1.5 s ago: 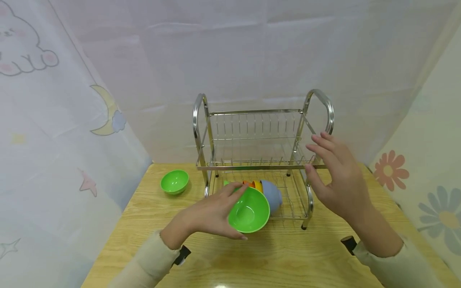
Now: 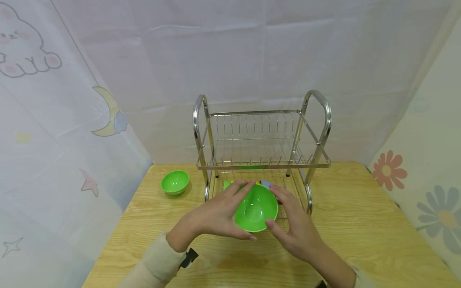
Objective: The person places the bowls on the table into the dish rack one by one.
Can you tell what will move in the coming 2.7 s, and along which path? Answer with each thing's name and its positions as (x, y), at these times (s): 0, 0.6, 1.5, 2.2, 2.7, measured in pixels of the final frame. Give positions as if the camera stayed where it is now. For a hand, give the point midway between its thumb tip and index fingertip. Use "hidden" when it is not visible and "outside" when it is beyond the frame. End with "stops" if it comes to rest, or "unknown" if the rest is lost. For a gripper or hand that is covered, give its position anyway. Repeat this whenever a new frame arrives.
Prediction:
green plastic bowl: (256, 208) (260, 206) (267, 202) (276, 204) (283, 200)
left hand: (260, 209) (264, 207) (272, 205) (271, 200) (252, 194)
right hand: (274, 206) (275, 202) (275, 190) (282, 195) (286, 193)

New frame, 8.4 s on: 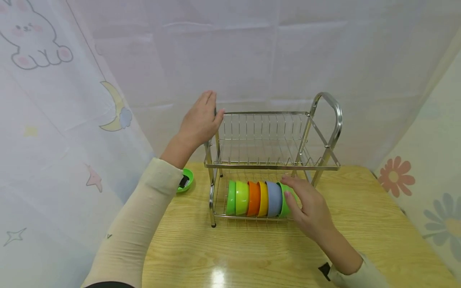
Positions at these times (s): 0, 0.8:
right hand: (289, 187) (314, 160)

